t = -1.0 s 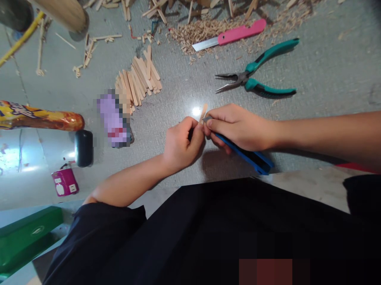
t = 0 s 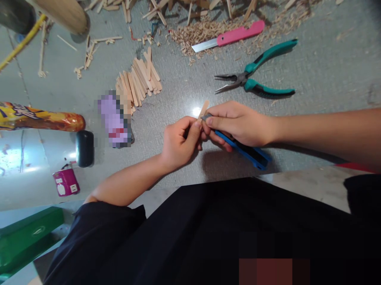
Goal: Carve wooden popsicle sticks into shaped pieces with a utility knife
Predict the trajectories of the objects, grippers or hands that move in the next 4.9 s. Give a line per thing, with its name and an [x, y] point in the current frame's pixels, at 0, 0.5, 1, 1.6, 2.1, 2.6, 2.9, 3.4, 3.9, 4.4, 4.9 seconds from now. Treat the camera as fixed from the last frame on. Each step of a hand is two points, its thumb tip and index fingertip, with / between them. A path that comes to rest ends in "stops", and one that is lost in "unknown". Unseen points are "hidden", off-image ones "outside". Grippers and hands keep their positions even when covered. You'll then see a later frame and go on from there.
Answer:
left hand: [202, 125]/[205, 134] [207, 126]/[204, 133] [208, 127]/[204, 135] [206, 124]/[204, 131] [208, 126]/[204, 135] [206, 120]/[204, 128] [206, 122]/[205, 127] [211, 132]/[208, 131] [209, 127]/[204, 137] [210, 123]/[201, 133] [209, 121]/[201, 131]
right hand: [198, 123]/[209, 135] [202, 126]/[210, 134] [199, 125]/[210, 135] [203, 122]/[209, 131] [196, 125]/[210, 134] [198, 119]/[210, 129] [200, 117]/[210, 128] [206, 120]/[216, 134] [206, 123]/[211, 135] [196, 119]/[211, 131] [199, 119]/[211, 130]

